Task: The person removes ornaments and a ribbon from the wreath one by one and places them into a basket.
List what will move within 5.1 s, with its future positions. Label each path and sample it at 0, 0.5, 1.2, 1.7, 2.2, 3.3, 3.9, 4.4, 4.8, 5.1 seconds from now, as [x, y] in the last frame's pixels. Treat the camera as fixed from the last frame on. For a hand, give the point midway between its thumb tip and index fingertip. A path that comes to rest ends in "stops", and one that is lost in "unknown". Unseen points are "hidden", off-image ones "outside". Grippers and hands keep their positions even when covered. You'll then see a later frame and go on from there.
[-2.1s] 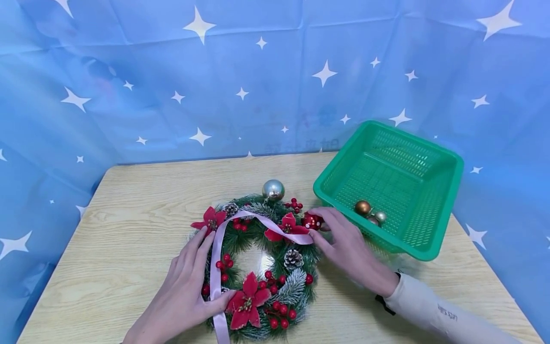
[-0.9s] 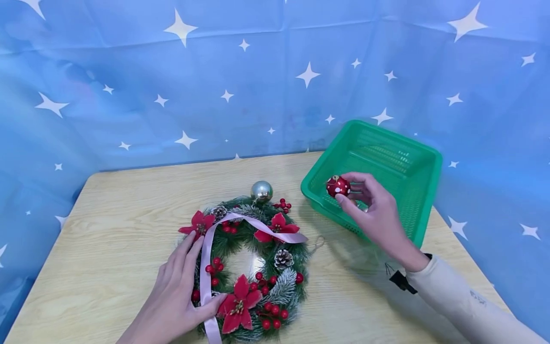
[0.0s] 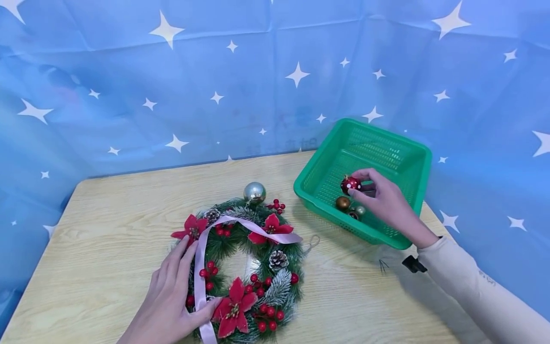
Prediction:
red ball ornament with white dots: [351, 185] [356, 190] [355, 196] [353, 195] [349, 190] stops
left hand: [216, 268] [216, 269] [216, 269] [216, 269] [217, 268] [217, 261] [214, 258] [206, 262] [213, 265] [219, 269]
right hand: [358, 185] [360, 189] [359, 197] [359, 193] [360, 190] [301, 235] [280, 244] [279, 249] stops

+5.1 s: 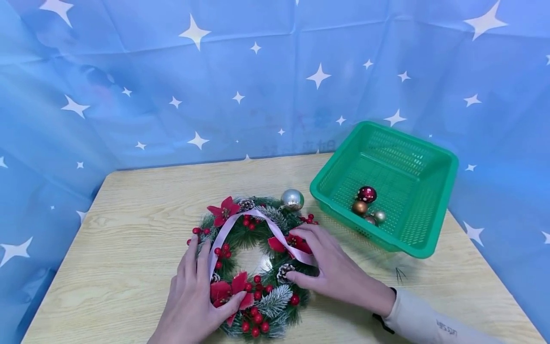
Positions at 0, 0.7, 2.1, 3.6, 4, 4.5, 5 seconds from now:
large silver ball ornament: [292, 200] [292, 200] [292, 200] [301, 220] [302, 221] [304, 214] [321, 201]
right hand: [294, 253] [298, 251] [316, 231] [312, 222] [312, 222] [316, 213] [334, 199]

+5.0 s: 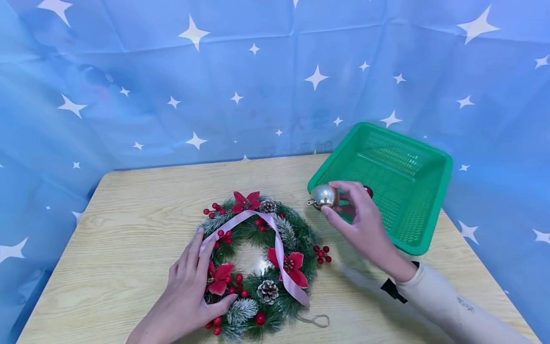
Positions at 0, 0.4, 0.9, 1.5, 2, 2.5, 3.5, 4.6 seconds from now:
large silver ball ornament: [324, 197] [347, 187] [363, 184] [370, 196] [371, 199] [365, 203] hidden [368, 204]
left hand: [233, 265] [233, 265] [233, 266] [233, 266] [233, 263] [233, 261] [235, 259] [226, 252]
right hand: [332, 198] [356, 188] [370, 183] [376, 197] [377, 202] [375, 205] [354, 203] [298, 236]

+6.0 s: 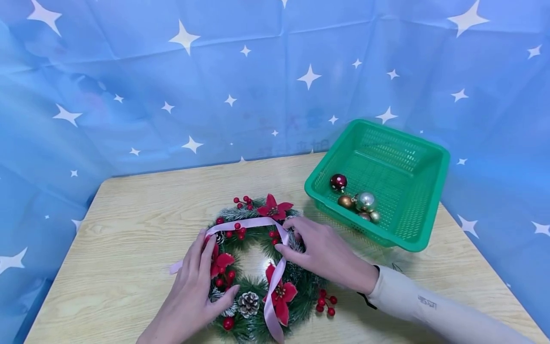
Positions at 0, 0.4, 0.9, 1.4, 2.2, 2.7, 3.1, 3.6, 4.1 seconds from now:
pale pink ribbon: [278, 226] [280, 227] [302, 217] [331, 199] [372, 177] [388, 169] [399, 165] [402, 167] [390, 179]
right hand: [287, 239] [295, 237] [315, 223] [345, 204] [384, 180] [403, 172] [416, 168] [422, 172] [408, 192]

